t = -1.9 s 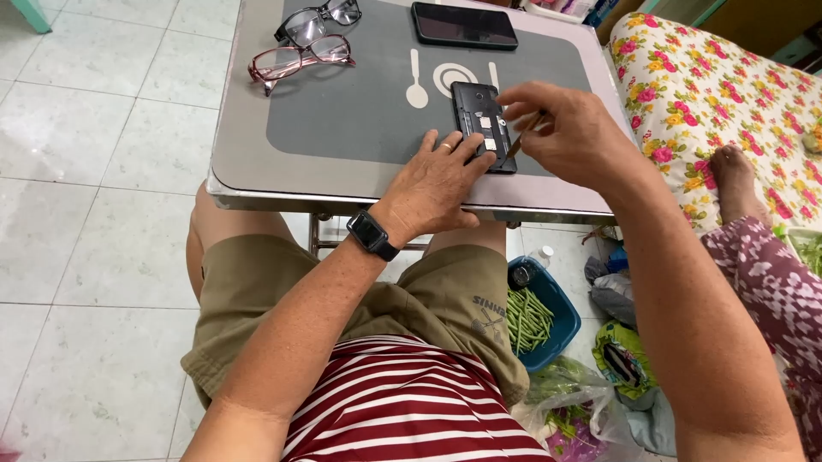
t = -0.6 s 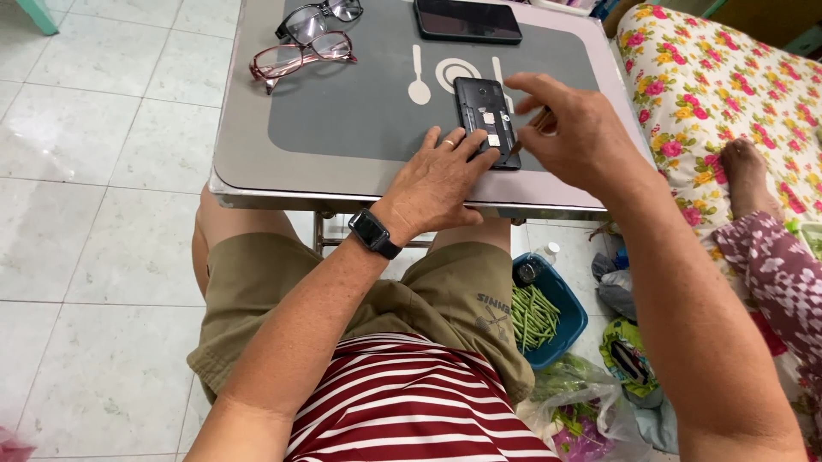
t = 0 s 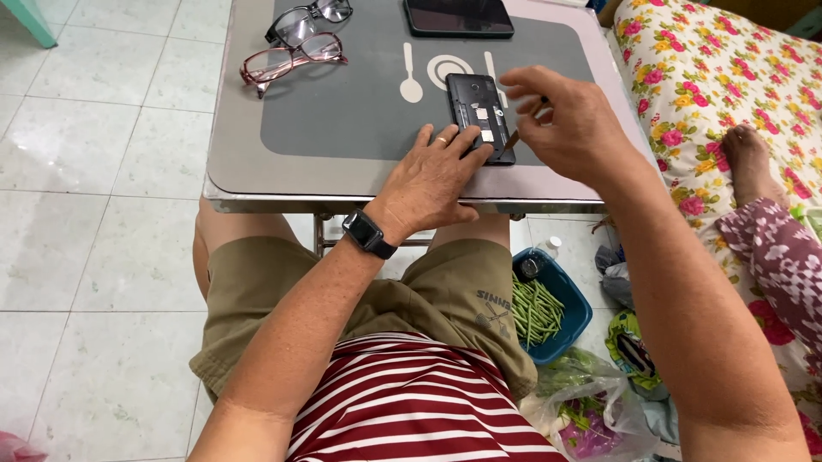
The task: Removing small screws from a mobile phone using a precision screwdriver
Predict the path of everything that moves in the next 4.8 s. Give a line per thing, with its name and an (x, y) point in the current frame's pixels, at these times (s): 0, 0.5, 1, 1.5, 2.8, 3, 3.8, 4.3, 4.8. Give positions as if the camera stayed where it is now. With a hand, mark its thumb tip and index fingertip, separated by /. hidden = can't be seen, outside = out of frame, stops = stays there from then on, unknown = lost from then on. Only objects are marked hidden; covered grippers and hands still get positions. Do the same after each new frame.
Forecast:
right hand: (526, 115)/(502, 81) (531, 123)/(494, 92) (524, 104)/(516, 110) (508, 118)/(503, 76) (524, 113)/(504, 84) (531, 121)/(501, 76) (524, 118)/(516, 98) (531, 120)/(510, 87) (528, 107)/(518, 92)

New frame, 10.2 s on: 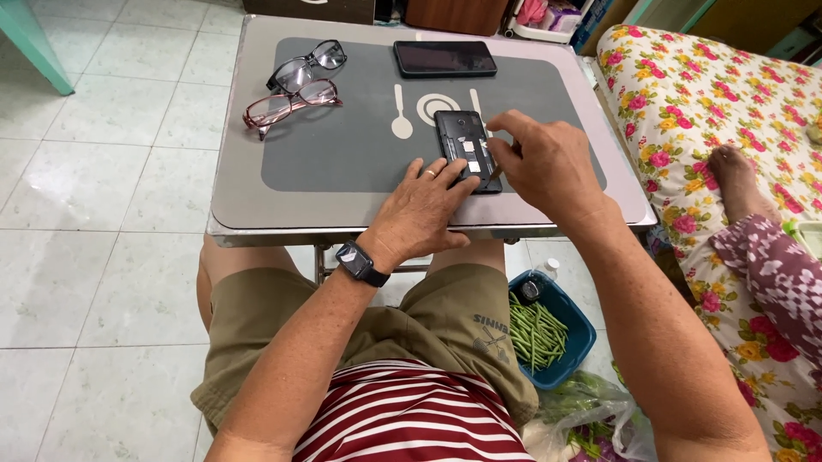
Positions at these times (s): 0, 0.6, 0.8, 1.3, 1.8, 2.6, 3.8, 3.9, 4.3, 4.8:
right hand: (502, 142)/(490, 128) (505, 150)/(492, 133) (504, 144)/(494, 135) (504, 141)/(493, 121) (461, 184)/(511, 97) (501, 155)/(490, 116) (494, 142)/(491, 120) (498, 142)/(491, 122) (501, 143)/(484, 117) (504, 142)/(490, 135)

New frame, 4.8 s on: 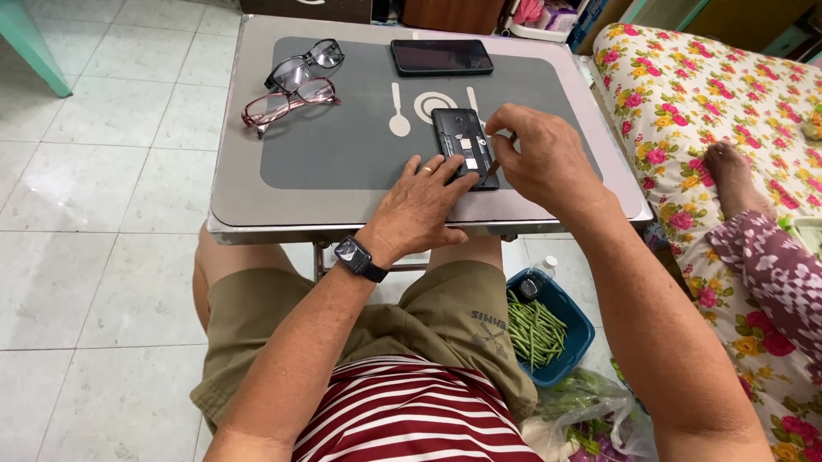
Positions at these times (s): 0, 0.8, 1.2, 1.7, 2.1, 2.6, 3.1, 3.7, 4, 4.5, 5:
left hand: (465, 239)/(479, 176) (462, 240)/(477, 176) (464, 248)/(479, 171) (467, 250)/(475, 165) stops
right hand: (501, 138)/(487, 131) (498, 139)/(486, 120) (497, 146)/(482, 114) (505, 145)/(482, 117) (505, 142)/(489, 117) (509, 149)/(489, 116) (502, 146)/(484, 119) (500, 147)/(479, 125) (504, 150)/(481, 129) (496, 143)/(490, 122) (503, 135)/(500, 127)

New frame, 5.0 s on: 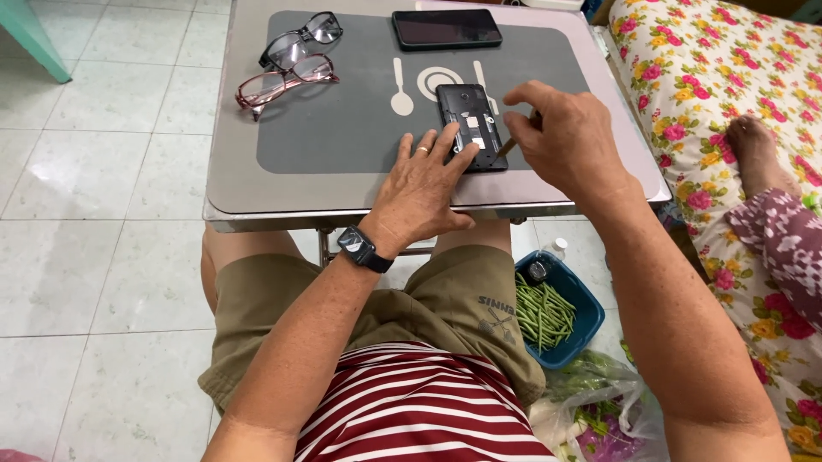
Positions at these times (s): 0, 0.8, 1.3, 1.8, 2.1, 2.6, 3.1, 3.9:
left hand: (468, 227)/(476, 147) (472, 227)/(475, 150) (471, 226)/(475, 152) (470, 226)/(475, 152) (462, 227)/(474, 154) (456, 180)/(463, 142) (442, 92)/(461, 89) (447, 88)/(454, 86)
right hand: (513, 112)/(509, 103) (526, 129)/(491, 95) (520, 130)/(489, 92) (506, 123)/(499, 98) (511, 127)/(497, 101) (513, 120)/(516, 96) (517, 138)/(508, 111) (495, 142)/(493, 120)

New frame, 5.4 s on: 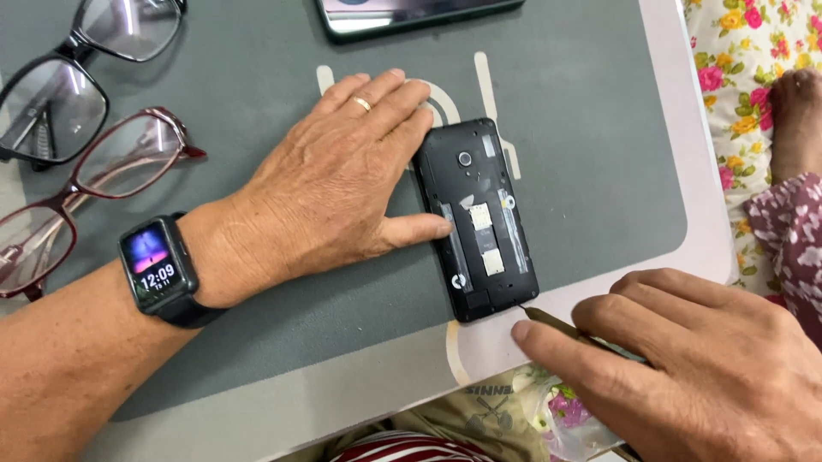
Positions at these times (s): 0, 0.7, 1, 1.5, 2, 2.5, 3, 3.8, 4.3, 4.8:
thin brown precision screwdriver: (584, 338) (590, 339) (587, 338) (592, 333) (592, 330) (589, 332) (597, 324) (592, 337) hidden hidden
left hand: (444, 235)/(424, 120) (421, 239)/(417, 135) (422, 238)/(419, 131) (422, 231)/(425, 123) (424, 233)/(448, 117) (424, 228)/(450, 129) (432, 228)/(430, 146) (434, 229)/(434, 129) (434, 232)/(433, 123) (429, 232)/(425, 120)
right hand: (564, 347)/(520, 327) (573, 414)/(528, 366) (576, 416)/(529, 363) (558, 369)/(534, 326) (575, 351)/(532, 317) (584, 297)/(567, 294) (559, 303)/(553, 285) (566, 325)/(551, 286) (587, 329)/(536, 300) (589, 353)/(543, 319)

